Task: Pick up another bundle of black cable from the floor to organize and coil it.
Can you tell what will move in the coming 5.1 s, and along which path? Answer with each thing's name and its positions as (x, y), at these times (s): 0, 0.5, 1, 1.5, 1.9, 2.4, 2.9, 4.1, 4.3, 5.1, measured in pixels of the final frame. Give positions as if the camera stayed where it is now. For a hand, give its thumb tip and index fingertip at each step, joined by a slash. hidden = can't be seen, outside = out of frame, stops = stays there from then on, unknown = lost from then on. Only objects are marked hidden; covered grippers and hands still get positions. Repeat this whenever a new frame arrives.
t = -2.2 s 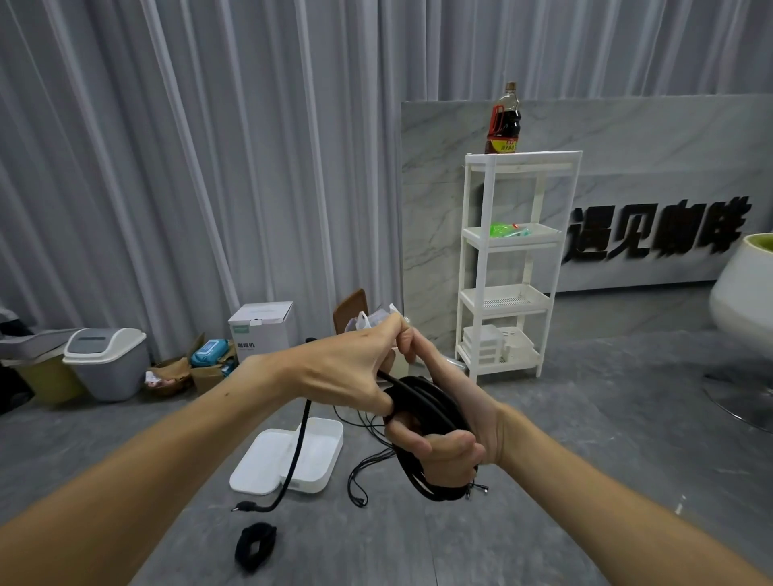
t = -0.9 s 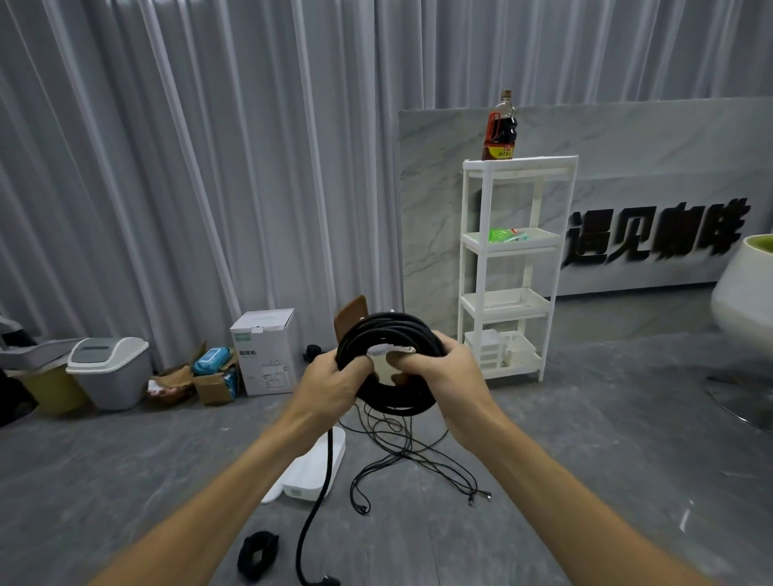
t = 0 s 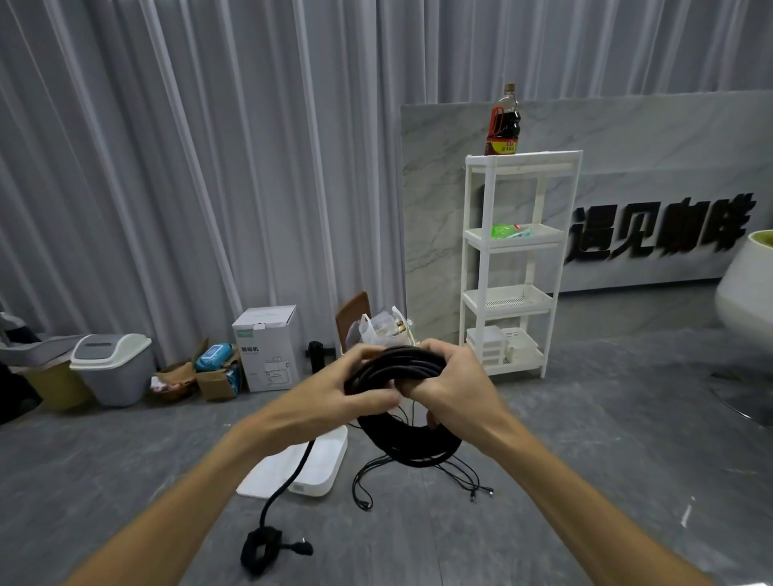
thick black coiled cable: (405, 405) (407, 396) (422, 386) (428, 382) (431, 382) (434, 378) (431, 384) (436, 381) (436, 383) (443, 386)
left hand: (393, 393)/(404, 362) (380, 355)/(394, 347) (371, 331)/(399, 344) (416, 377)/(415, 370) (425, 368)/(433, 357) (425, 364)/(435, 363) (419, 366)/(426, 368) (392, 354)/(387, 340) (388, 364)/(378, 347) (392, 346)/(384, 358)
right hand: (393, 384)/(397, 372) (403, 377)/(390, 320) (418, 364)/(416, 353) (425, 363)/(429, 363) (424, 369)/(422, 357) (428, 372)/(431, 372) (420, 381)/(431, 381) (430, 369)/(435, 361) (429, 369)/(432, 366) (436, 378)/(450, 380)

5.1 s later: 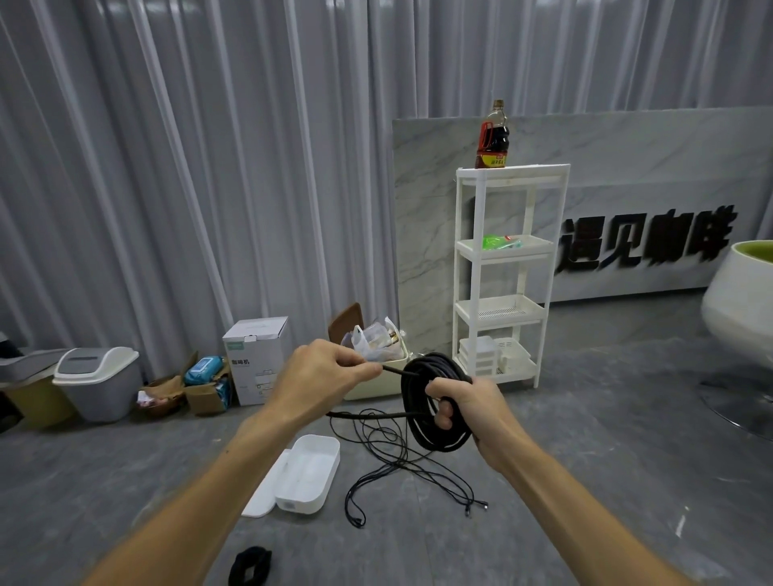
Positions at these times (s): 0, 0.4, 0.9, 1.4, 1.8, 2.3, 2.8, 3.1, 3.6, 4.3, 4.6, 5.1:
thick black coiled cable: (435, 402) (445, 409) (449, 442) (387, 487) (370, 509) (364, 495) (375, 498) (376, 495) (378, 493) (377, 497) (380, 492) (386, 492)
left hand: (383, 363)/(375, 375) (359, 356)/(362, 363) (370, 392)/(367, 403) (350, 438)/(364, 452) (342, 457)/(356, 473) (342, 444)/(344, 467) (346, 456)/(352, 448) (354, 457)/(367, 449) (370, 493)/(375, 469) (370, 492)/(362, 445) (366, 471)/(357, 450) (383, 483)/(384, 490)
right hand: (427, 395)/(441, 396) (439, 409)/(451, 412) (448, 442)/(467, 442) (378, 480)/(383, 485) (360, 507)/(368, 520) (364, 468)/(372, 489) (379, 471)/(391, 491) (379, 470)/(392, 491) (380, 469)/(393, 487) (376, 475)/(368, 485) (383, 472)/(369, 481) (380, 477)/(398, 500)

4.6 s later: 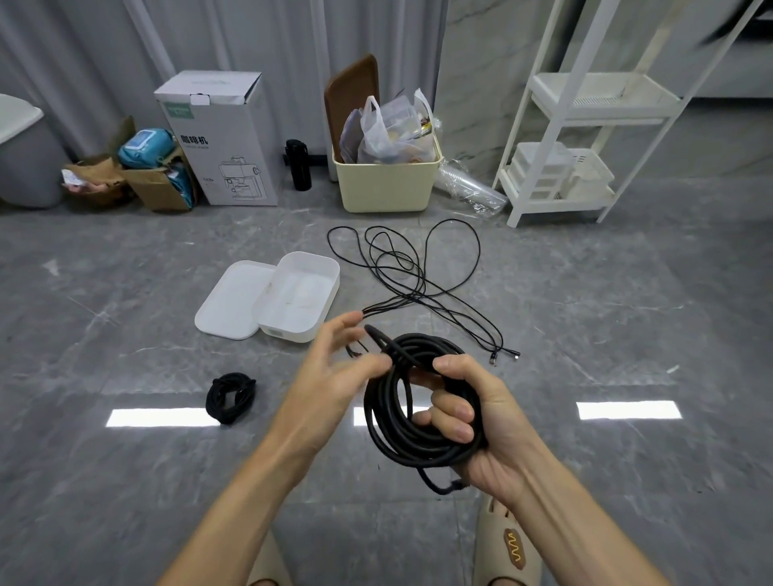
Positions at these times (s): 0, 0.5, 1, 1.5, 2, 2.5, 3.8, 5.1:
thick black coiled cable: (423, 400) (430, 392) (428, 399) (443, 382) (433, 380) (454, 371) (434, 382) (483, 361)
left hand: (397, 362)/(376, 311) (426, 374)/(423, 379) (415, 387)/(397, 408) (415, 356)/(417, 386) (385, 340)/(390, 367) (421, 373)/(405, 401) (413, 342)/(412, 361) (436, 377)/(409, 410)
right hand: (432, 364)/(398, 368) (421, 367)/(459, 418) (427, 368)/(437, 397) (437, 356)/(464, 389) (420, 365)/(445, 404) (459, 343)/(478, 374) (446, 357)/(439, 372) (494, 325)/(501, 354)

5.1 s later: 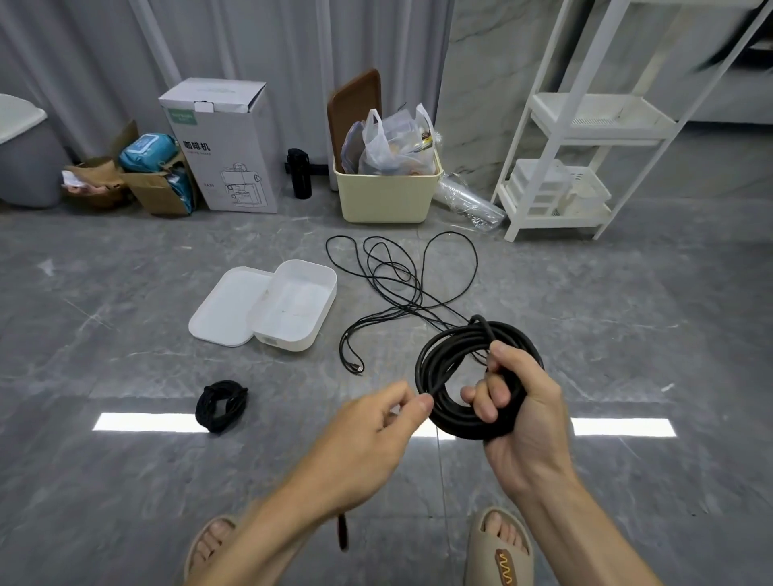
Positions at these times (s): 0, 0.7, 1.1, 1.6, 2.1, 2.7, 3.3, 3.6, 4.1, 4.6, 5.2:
thick black coiled cable: (477, 379) (468, 377) (454, 375) (417, 407) (418, 439) (413, 462) (420, 423) (416, 424) (426, 415) (429, 412) (430, 409)
left hand: (430, 394)/(401, 427) (401, 371)/(424, 386) (388, 357)/(402, 365) (374, 354)/(365, 376) (385, 359)/(371, 390) (409, 373)/(404, 382) (411, 355)/(422, 365) (400, 429)/(406, 368) (411, 388)/(395, 338) (421, 418)/(415, 410) (420, 398)/(417, 404)
right hand: (489, 342)/(495, 373) (486, 341)/(489, 381) (473, 344)/(473, 383) (441, 357)/(429, 400) (439, 359)/(417, 439) (393, 393)/(407, 440) (431, 356)/(416, 397) (425, 362)/(431, 413) (438, 355)/(415, 387) (423, 360)/(433, 403) (413, 361)/(427, 395)

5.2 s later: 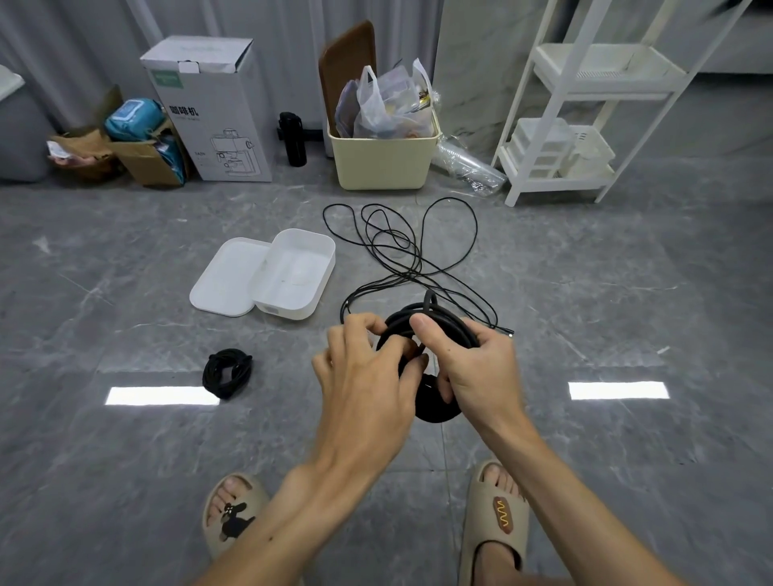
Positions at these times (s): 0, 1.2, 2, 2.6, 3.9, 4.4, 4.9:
thick black coiled cable: (429, 361) (428, 361) (425, 361) (429, 359) (413, 400) (422, 380) (430, 372)
left hand: (419, 352)/(417, 357) (415, 340)/(422, 343) (411, 363)/(413, 356) (406, 339)/(417, 338) (393, 391)/(424, 322) (425, 383)/(415, 323) (424, 358)/(410, 313)
right hand: (412, 315)/(426, 347) (418, 312)/(425, 356) (426, 311)/(424, 351) (428, 311)/(422, 348) (406, 326)/(384, 351) (435, 309)/(416, 332) (452, 300)/(423, 323)

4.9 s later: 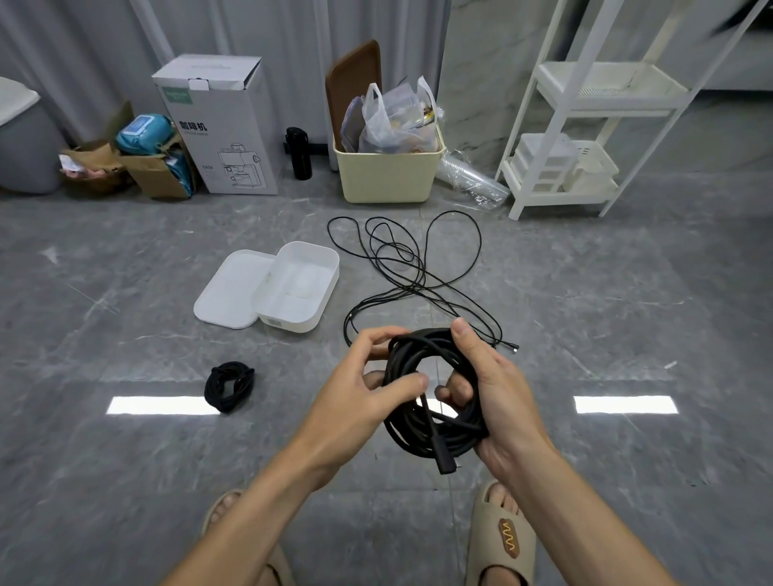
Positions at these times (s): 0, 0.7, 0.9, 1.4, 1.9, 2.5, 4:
thick black coiled cable: (435, 394) (408, 403) (414, 421) (405, 425) (425, 398) (422, 395) (414, 403)
left hand: (429, 380)/(415, 333) (417, 333)/(413, 346) (437, 353)/(422, 351) (389, 416)/(431, 369) (433, 364)/(430, 369) (418, 342)/(414, 351) (365, 334)/(395, 382)
right hand: (457, 321)/(428, 342) (429, 327)/(385, 357) (418, 349)/(388, 364) (420, 343)/(376, 395) (442, 323)/(424, 364) (443, 323)/(424, 361) (453, 309)/(417, 396)

